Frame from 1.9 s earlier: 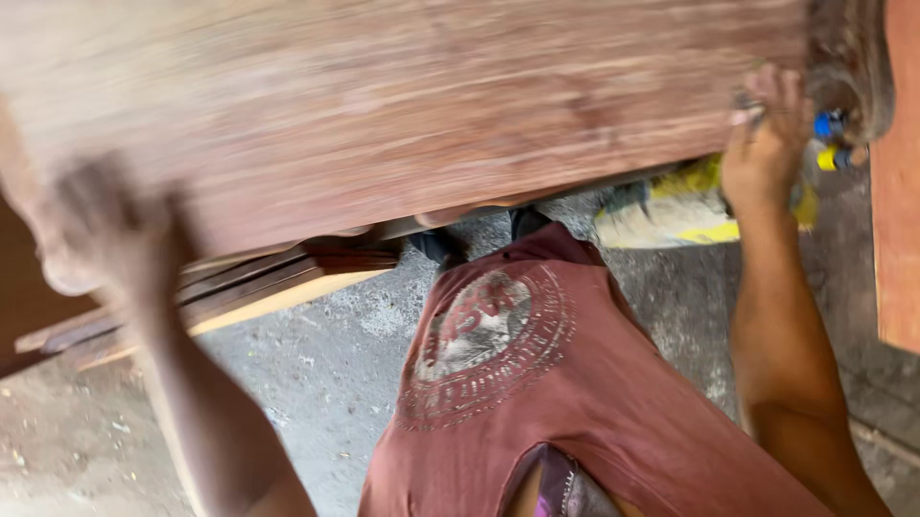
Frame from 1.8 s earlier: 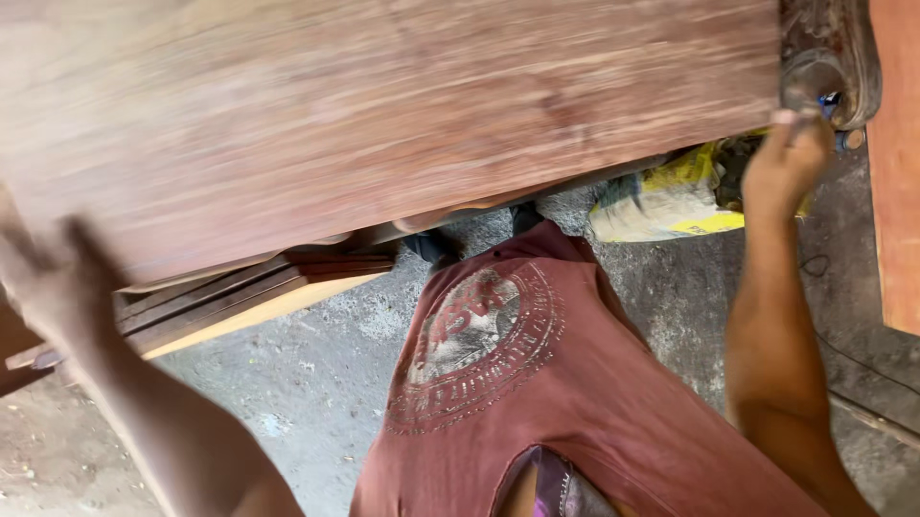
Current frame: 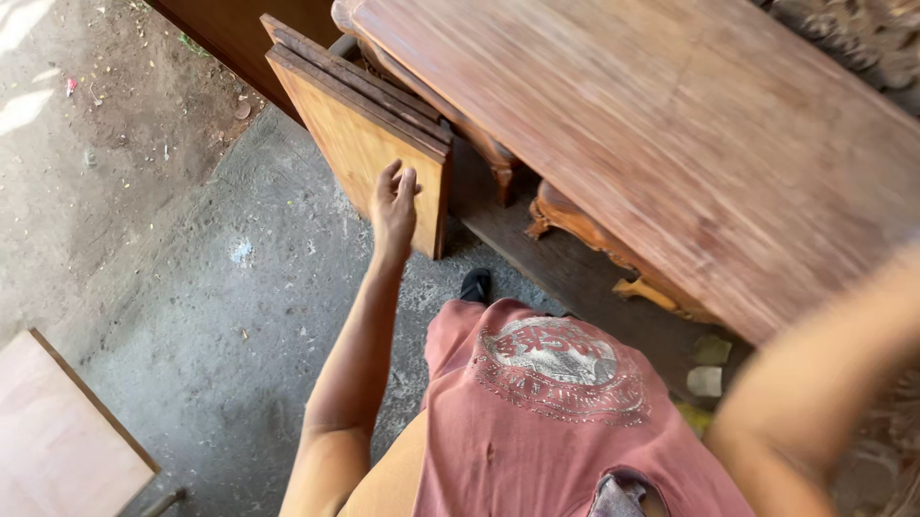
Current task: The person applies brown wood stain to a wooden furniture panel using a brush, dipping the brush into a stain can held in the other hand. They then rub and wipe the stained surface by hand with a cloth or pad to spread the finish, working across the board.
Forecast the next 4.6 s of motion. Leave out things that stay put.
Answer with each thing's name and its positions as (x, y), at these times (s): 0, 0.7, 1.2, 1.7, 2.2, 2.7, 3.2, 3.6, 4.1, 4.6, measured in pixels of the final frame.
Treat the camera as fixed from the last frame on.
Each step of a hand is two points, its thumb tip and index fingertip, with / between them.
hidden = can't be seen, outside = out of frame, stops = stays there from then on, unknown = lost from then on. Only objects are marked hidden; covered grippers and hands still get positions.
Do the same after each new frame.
blue cloth: hidden (856, 149) outside (449, 14) (872, 239) outside hidden hidden hidden hidden
orange can of wood stain: hidden hidden hidden hidden hidden hidden (802, 329) (802, 329) (801, 330) outside
yellow-handled paintbrush: hidden hidden hidden hidden hidden hidden (852, 336) (852, 336) (893, 346) outside
left hand: (406, 164)/(398, 154) (286, 170)/(289, 163) (338, 107)/(362, 103) (298, 138)/(276, 115) (391, 49)/(385, 20) (690, 231)/(700, 177) (731, 282)/(735, 240) (737, 277)/(742, 238) (745, 282)/(750, 243) (757, 300)/(768, 249)
right hand: (785, 116)/(812, 71) (863, 121)/(880, 83) (573, 5)/outside (534, 78)/(523, 55) outside outside outside (742, 300)/(820, 327) (766, 296)/(843, 322) (911, 373)/outside

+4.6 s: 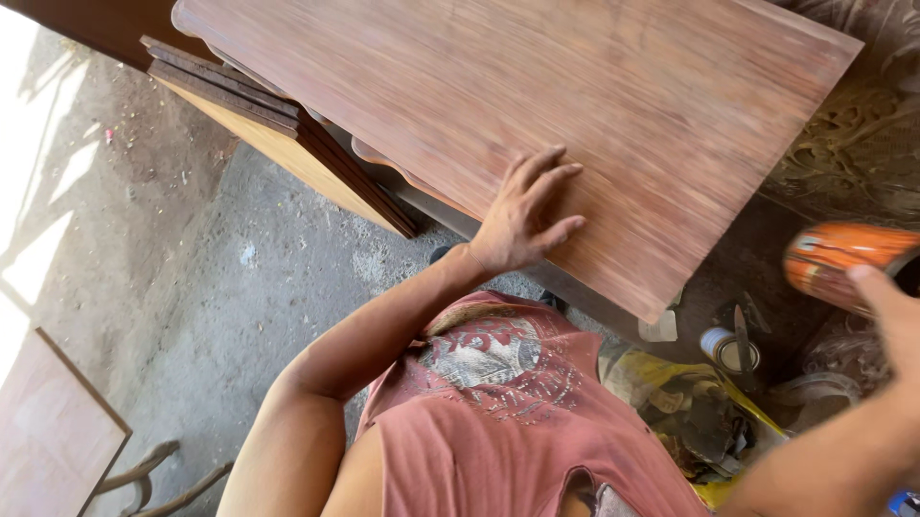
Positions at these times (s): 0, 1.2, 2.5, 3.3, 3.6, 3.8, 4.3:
orange can of wood stain: (851, 264) (358, 43) (349, 42) outside outside outside outside
yellow-handled paintbrush: (834, 256) (427, 68) (353, 52) (605, 116) (591, 87) (498, 43) outside
left hand: (578, 222)/(574, 165) (447, 170)/(425, 48) (434, 166)/(426, 41) (412, 90)/outside (416, 97)/outside (418, 99)/(380, 1) (424, 104)/outside
right hand: (828, 281)/(875, 276) (425, 152)/(516, 47) (442, 123)/(456, 106) (668, 142)/(671, 143) (619, 100)/(615, 103) (533, 61)/(532, 68) (554, 18)/(555, 27)

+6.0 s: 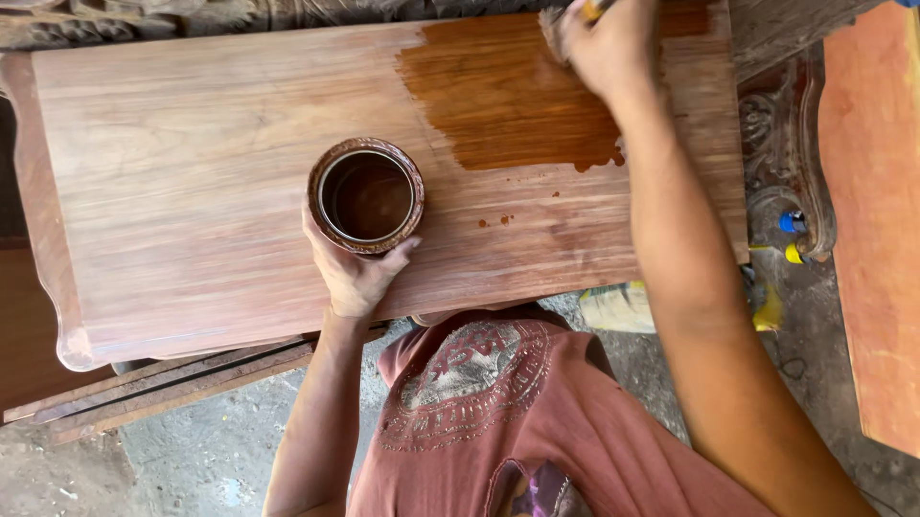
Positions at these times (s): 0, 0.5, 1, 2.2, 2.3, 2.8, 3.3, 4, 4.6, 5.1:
orange can of wood stain: (365, 197) (363, 193) (363, 191) (372, 180) (372, 177) (307, 214) (291, 249) (401, 313) (506, 280) (494, 272)
yellow-handled paintbrush: (581, 17) (697, 32) (543, 164) (619, 145) (516, 159) (490, 253) (491, 276) (650, 258) (696, 351) (602, 301)
left hand: (417, 246)/(317, 187) (417, 240)/(316, 182) (417, 245)/(317, 185) (421, 243)/(306, 160) (424, 236)/(319, 154) (367, 271)/(254, 203) (358, 297)/(238, 241) (460, 350)/(352, 303) (506, 316)/(449, 264) (489, 311)/(437, 245)
right hand: (581, 15)/outside (692, 17)/outside (553, 159)/(557, 166) (582, 132)/(576, 142) (517, 154)/(519, 161) (488, 256)/(492, 263) (509, 276)/(512, 281) (630, 253)/(643, 258) (666, 356)/(694, 348) (574, 293)/(593, 287)

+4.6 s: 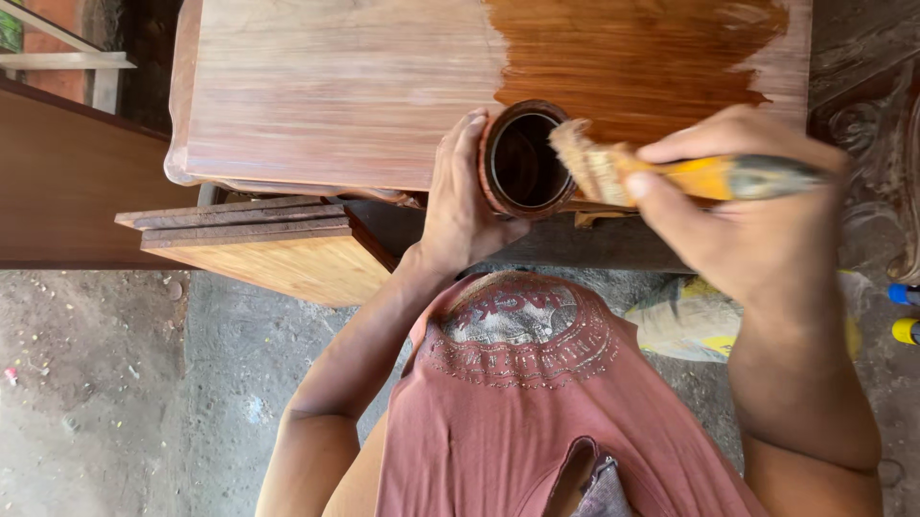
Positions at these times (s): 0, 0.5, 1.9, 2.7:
orange can of wood stain: (526, 159) (516, 150) (451, 114) (474, 106)
yellow-handled paintbrush: (676, 175) (602, 152) (812, 184) (689, 121)
left hand: (524, 212)/(474, 116) (509, 204)/(468, 101) (477, 173)/(421, 89) (502, 163)/(438, 80)
right hand: (647, 184)/(673, 168) (578, 144)/(596, 138) (811, 177)/(822, 174) (692, 111)/(696, 126)

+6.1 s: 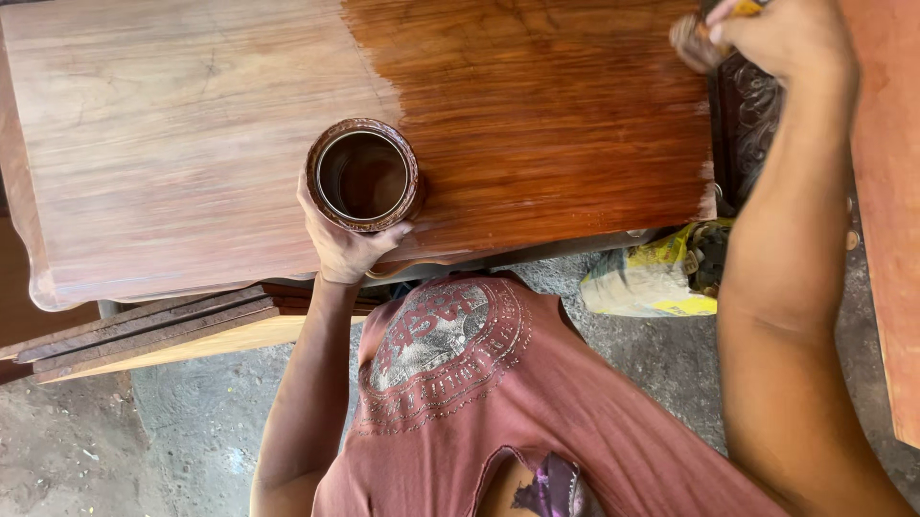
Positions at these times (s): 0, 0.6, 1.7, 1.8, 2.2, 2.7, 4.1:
orange can of wood stain: (364, 175) (361, 174) (370, 167) (374, 164) (404, 158) (388, 196) (98, 231)
yellow-handled paintbrush: (726, 23) (731, 64) (741, 218) (773, 212) (580, 241) (377, 210) (199, 72)
left hand: (409, 230)/(315, 160) (408, 233)/(314, 161) (415, 229)/(316, 154) (415, 231)/(324, 147) (440, 222)/(344, 132) (403, 242)/(320, 165) (183, 251)/(35, 242)
right hand: (721, 18)/(721, 12) (748, 73)/(762, 57) (725, 216)/(727, 210) (745, 215)/(740, 203) (559, 247)/(576, 234) (372, 224)/(361, 206) (207, 69)/(212, 74)

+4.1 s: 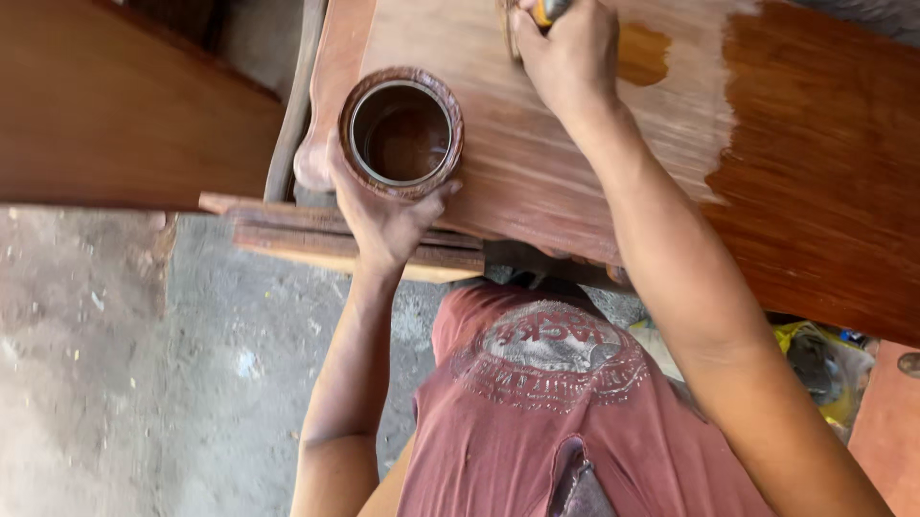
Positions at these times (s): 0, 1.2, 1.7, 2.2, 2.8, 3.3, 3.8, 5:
orange can of wood stain: (401, 132) (439, 125) (443, 107) (284, 204) (249, 246) (263, 248) (257, 248) (375, 278)
yellow-handled paintbrush: (535, 14) hidden hidden hidden (408, 115) (385, 150) (398, 158) (859, 263)
left hand: (457, 184)/(345, 118) (470, 192)/(371, 98) (476, 169)/(378, 85) (358, 226)/(215, 204) (322, 244)/(197, 249) (335, 255)/(213, 259) (331, 254)/(205, 262) (443, 318)/(315, 283)

